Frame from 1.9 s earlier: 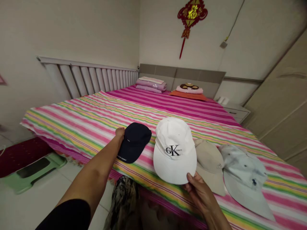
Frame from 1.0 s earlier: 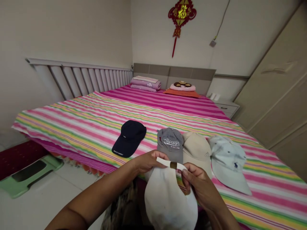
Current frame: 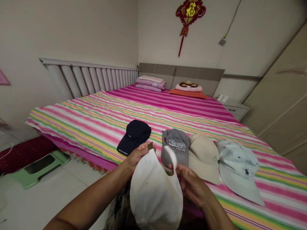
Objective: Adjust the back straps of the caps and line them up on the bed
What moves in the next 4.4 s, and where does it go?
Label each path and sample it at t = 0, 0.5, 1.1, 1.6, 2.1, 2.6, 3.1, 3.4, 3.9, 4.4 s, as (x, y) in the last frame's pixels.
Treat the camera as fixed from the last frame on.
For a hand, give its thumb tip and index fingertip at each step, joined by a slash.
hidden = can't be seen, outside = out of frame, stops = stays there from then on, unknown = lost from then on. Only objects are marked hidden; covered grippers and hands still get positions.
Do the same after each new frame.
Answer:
white CK cap: (156, 194) (152, 182) (135, 136) (137, 134) (141, 137) stops
gray cap with script lettering: (176, 145) (176, 145) (176, 145) (174, 147) (173, 155) (188, 195) (193, 217) (187, 219) (185, 218) (183, 216)
left hand: (150, 150)/(150, 152) (129, 166)/(135, 161) (129, 116)/(129, 119) (131, 145)/(129, 137) unknown
right hand: (182, 169)/(174, 168) (163, 145)/(165, 142) (159, 125)/(157, 127) (179, 169)/(181, 177) (184, 173)/(183, 173) (207, 176)/(192, 172) (196, 173)/(196, 180) (196, 180)/(188, 174) (194, 188)/(197, 193) (191, 187)/(186, 184)

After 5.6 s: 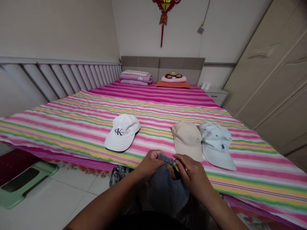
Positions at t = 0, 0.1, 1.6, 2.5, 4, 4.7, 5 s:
gray cap with script lettering: (166, 188) (166, 188) (146, 171) (115, 123) (121, 131) stops
beige cap: (187, 139) (187, 139) (187, 139) (187, 139) (171, 178) (173, 195) (172, 196)
left hand: (169, 162)/(166, 161) (169, 161)/(166, 161) (138, 141)/(138, 144) (112, 97)/(112, 102) (164, 152)/(170, 149) (172, 164)/(171, 162) (173, 165)/(170, 164)
right hand: (176, 162)/(169, 159) (176, 162)/(168, 157) (167, 143)/(169, 149) (140, 105)/(138, 109) (192, 160)/(186, 155) (180, 163)/(182, 169) (179, 165)/(181, 169)

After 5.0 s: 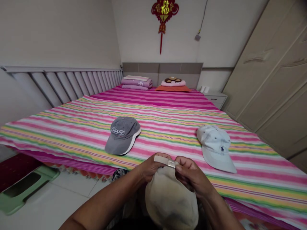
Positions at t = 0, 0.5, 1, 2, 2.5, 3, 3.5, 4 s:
beige cap: (171, 198) (159, 181) (119, 139) (121, 136) stops
pale blue polo cap: (216, 146) (216, 146) (216, 146) (215, 146) (200, 136) (172, 176) (171, 180) (169, 173)
left hand: (171, 166)/(169, 166) (150, 145)/(147, 148) (119, 111)/(119, 114) (124, 176)/(127, 170) (163, 161)/(163, 161) (163, 150)/(166, 149) (168, 156)/(171, 153) (171, 150)/(169, 153)
right hand: (177, 166)/(179, 171) (185, 146)/(183, 149) (147, 110)/(148, 116) (227, 156)/(236, 163) (204, 145)/(207, 146) (196, 180)/(179, 170) (185, 155)/(178, 160) (174, 148)/(177, 156)

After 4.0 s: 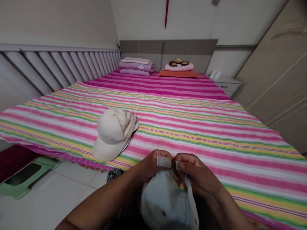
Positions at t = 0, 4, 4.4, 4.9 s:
beige cap: (115, 132) (124, 150) (127, 152) (126, 153)
pale blue polo cap: (168, 201) (125, 125) (128, 126) (128, 127)
left hand: (173, 166)/(170, 165) (120, 124)/(119, 122) (123, 125)/(123, 124) (120, 127)/(122, 127)
right hand: (178, 161)/(181, 170) (135, 127)/(135, 127) (139, 129)/(138, 131) (136, 138)/(139, 132)

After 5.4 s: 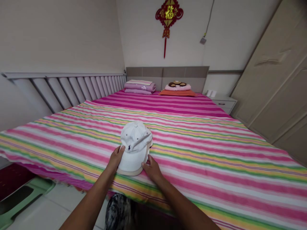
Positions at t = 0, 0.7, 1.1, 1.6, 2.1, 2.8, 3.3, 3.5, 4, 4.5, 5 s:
beige cap: (132, 173) (134, 150) stops
pale blue polo cap: (134, 145) (134, 147) (133, 146) hidden hidden (179, 162) (190, 204) (191, 209) (185, 211) outside outside
left hand: (123, 148)/(121, 148) (152, 154)/(152, 174) (146, 154)/(146, 170) unknown
right hand: (143, 164)/(143, 158) (247, 167)/(218, 171) (195, 175)/(191, 183) (172, 193)/(173, 189) (167, 200)/(167, 202) (189, 180)/(180, 180) unknown

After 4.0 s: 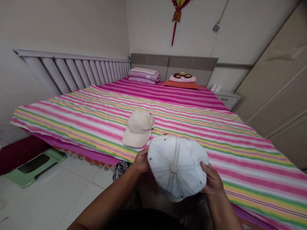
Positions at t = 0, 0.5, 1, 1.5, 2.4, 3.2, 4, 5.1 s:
pale blue polo cap: (177, 167) (177, 176) (179, 186) (175, 194) (170, 199) stops
left hand: (151, 148)/(157, 148) (151, 150)/(153, 147) (159, 152)/(161, 148) (166, 152)/(168, 147) (171, 154)/(168, 149) (161, 158)/(163, 152) (161, 156)/(165, 150) (172, 158)/(177, 149)
right hand: (200, 161)/(191, 150) (207, 171)/(198, 166) (211, 179)/(201, 170) (211, 187)/(208, 184) (213, 170)/(208, 171) (218, 169)/(212, 169) (201, 164)/(198, 166) (190, 156)/(193, 167)

